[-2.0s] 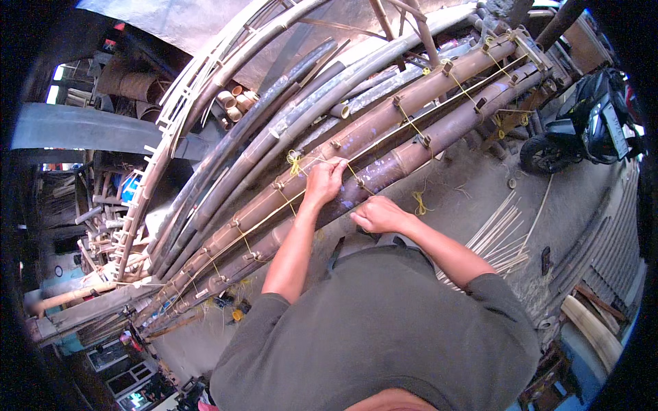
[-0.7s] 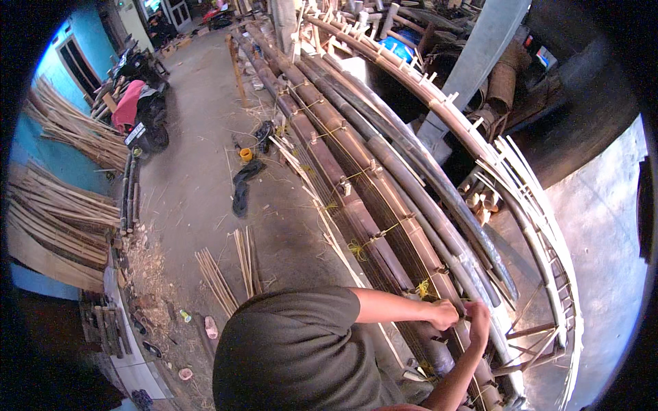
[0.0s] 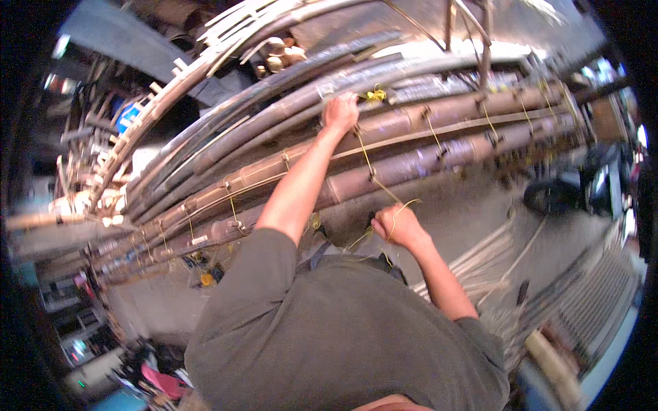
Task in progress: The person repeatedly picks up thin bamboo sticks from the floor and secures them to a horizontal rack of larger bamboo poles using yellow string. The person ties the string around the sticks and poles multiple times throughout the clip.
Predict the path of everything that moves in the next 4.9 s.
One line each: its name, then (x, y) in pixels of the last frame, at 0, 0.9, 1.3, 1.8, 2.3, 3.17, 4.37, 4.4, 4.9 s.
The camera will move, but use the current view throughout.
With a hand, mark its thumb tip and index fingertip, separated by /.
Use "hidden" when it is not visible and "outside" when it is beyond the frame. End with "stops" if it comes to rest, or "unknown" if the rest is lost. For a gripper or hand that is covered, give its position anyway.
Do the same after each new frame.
yellow string: (290, 170) (264, 171) (293, 180) (301, 170) (248, 194) (298, 170) stops
yellow string: (232, 206) (232, 206) (232, 206) (232, 206) (232, 206) (236, 192) (229, 200) stops
yellow string: (191, 228) (191, 228) (191, 228) (191, 228) (191, 228) (191, 228) (191, 228) (191, 228) (189, 214)
left hand: (356, 97)/(359, 98) (301, 167)/(296, 158) (290, 163)/(293, 162) (288, 118)/(290, 118) (236, 194)/(236, 181) (244, 187)/(247, 180) (181, 177)/(183, 180) (181, 186)/(183, 188) (197, 205)/(202, 200)
right hand: (376, 221)/(386, 223) (236, 171)/(243, 173) (270, 216)/(286, 221) (295, 234)/(300, 226) (255, 244)/(259, 244) (169, 183)/(185, 157) (208, 247)/(206, 242) (210, 241)/(206, 239) (166, 192)/(179, 192)

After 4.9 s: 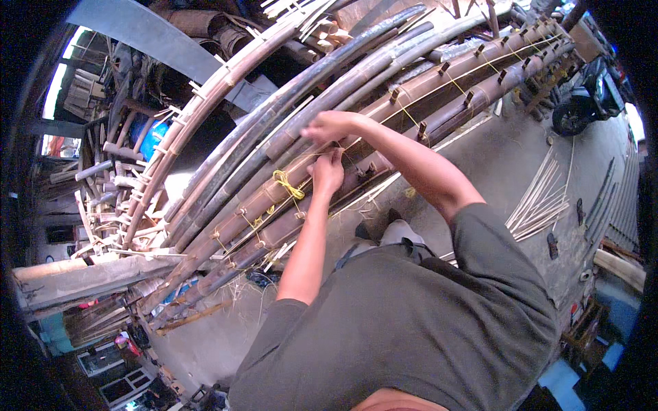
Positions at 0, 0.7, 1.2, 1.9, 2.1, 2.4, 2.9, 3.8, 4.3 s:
yellow string: (291, 195) (283, 197) (278, 198) (293, 204) (292, 198) (298, 193) stops
left hand: (339, 152)/(340, 150) (322, 113)/(320, 114) (295, 204)/(287, 193) (275, 173)/(284, 176) (273, 142)/(275, 143) (254, 171)/(254, 168) (262, 222)/(263, 216) (236, 186)/(236, 178) (234, 251)/(233, 242)
right hand: (306, 133)/(318, 136) (357, 219)/(358, 212) (270, 200)/(271, 210) (292, 247)/(305, 248) (303, 249)/(314, 248) (280, 270)/(283, 264) (228, 197)/(244, 189) (265, 272)/(266, 265) (186, 252)/(198, 255)

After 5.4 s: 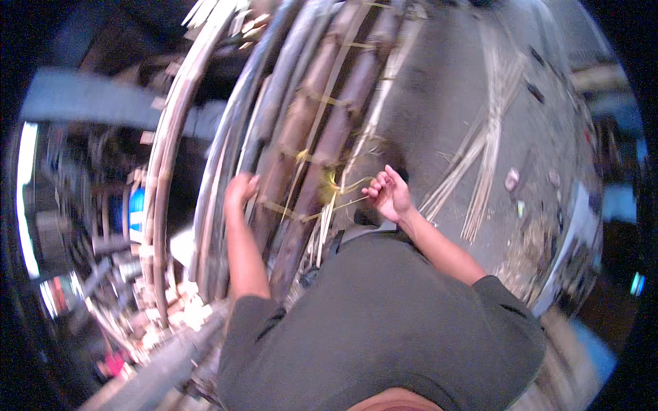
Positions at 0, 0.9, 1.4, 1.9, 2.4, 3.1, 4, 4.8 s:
thin bamboo stick: hidden (493, 130) (478, 141) (476, 142) (522, 117) outside (353, 29) outside
left hand: (260, 177)/(252, 183) (473, 171)/(469, 158) (465, 170)/(470, 161) (464, 160)/(470, 157) (473, 144)/(462, 145) (458, 29)/(443, 18) (324, 64)/(312, 71) outside
right hand: (387, 167)/(386, 182) (479, 142)/(476, 146) (476, 150)/(474, 151) (472, 149)/(472, 152) (521, 124)/(518, 127) outside (428, 8)/(422, 15) outside

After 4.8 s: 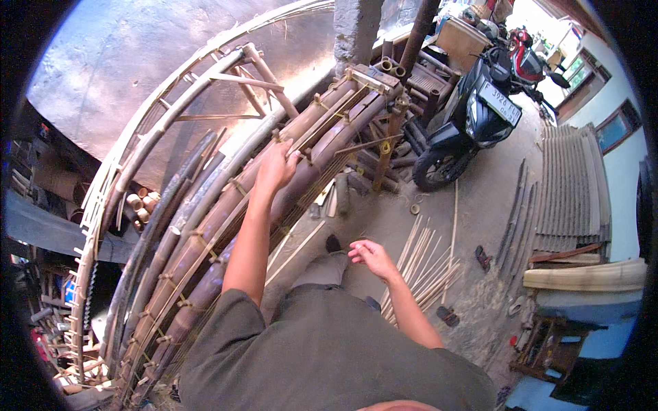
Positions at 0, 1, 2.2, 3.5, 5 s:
thin bamboo stick: (214, 250) (286, 156) (272, 160) (295, 147) (227, 251)
yellow string: (298, 152) (322, 150) (324, 149) (304, 152) (304, 152)
yellow string: (242, 191) (242, 191) (242, 191) (242, 191) (248, 210)
left hand: (297, 156)/(289, 143) (329, 130)/(327, 128) (295, 98)/(292, 102) (357, 95)/(356, 100) (293, 163)/(290, 165)
right hand: (358, 246)/(352, 246) (356, 135)/(349, 142) (358, 153)/(366, 157) (331, 82)/(331, 79) (257, 136)/(260, 143)

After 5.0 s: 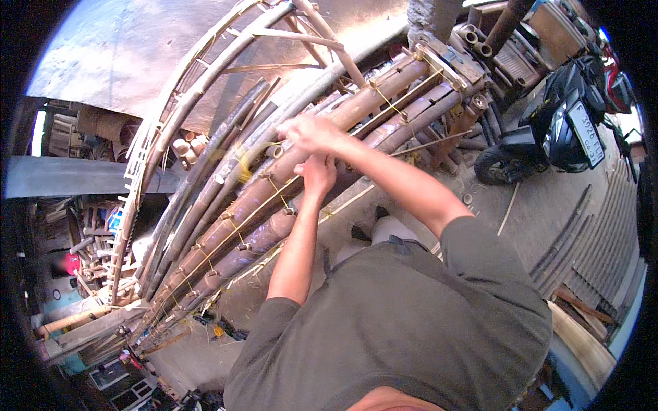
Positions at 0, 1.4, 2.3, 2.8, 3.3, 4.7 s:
thin bamboo stick: (257, 226) (241, 220) (225, 246) (225, 246) (231, 247) (217, 260)
yellow string: (280, 193) (267, 216) (252, 220) (175, 292) stops
yellow string: (239, 232) (239, 232) (245, 229) (249, 227) (246, 216) (226, 258)
left hand: (330, 154)/(327, 153) (285, 192)/(280, 182) (245, 137)/(252, 136) (230, 222)/(231, 219) (260, 229)/(263, 228) (228, 261)/(226, 255)
right hand: (284, 133)/(290, 135) (318, 194)/(309, 201) (290, 247)/(302, 246) (266, 252)/(258, 254) (224, 207)/(228, 201) (243, 268)/(237, 270)

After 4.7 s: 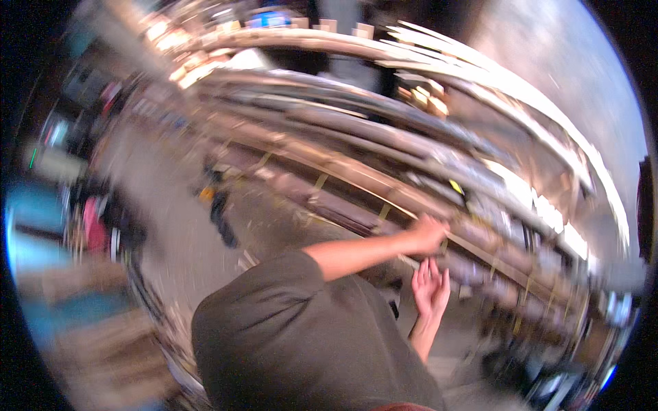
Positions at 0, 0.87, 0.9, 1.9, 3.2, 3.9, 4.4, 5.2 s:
thin bamboo stick: (380, 200) (379, 194) (379, 194) (378, 194) (346, 175) (355, 177) (360, 179) (345, 178)
yellow string: (444, 245) (454, 241) (458, 242) (481, 252) (481, 252) (481, 252) (481, 252) hidden
yellow string: (342, 190) (342, 190) (342, 190) (387, 213) (324, 181) (379, 202) stops
yellow string: hidden (343, 197) (343, 197) (343, 197) hidden (312, 172) (322, 174) (343, 187)
yellow string: hidden hidden hidden (231, 149) (231, 149) (231, 149) (222, 142) (213, 135)
left hand: (435, 243)/(437, 236) (441, 224)/(437, 222) (441, 224)/(436, 221) (382, 204)/(384, 195) (349, 146)/(345, 145) (331, 166)/(333, 165) (362, 134)/(362, 134) (286, 150)/(293, 151)
right hand: (451, 273)/(438, 263) (457, 189)/(448, 198) (461, 194)/(450, 205) (397, 218)/(386, 210) (310, 214)/(306, 206) (293, 179)/(298, 198) (291, 213)/(298, 213) (273, 119)/(289, 128)

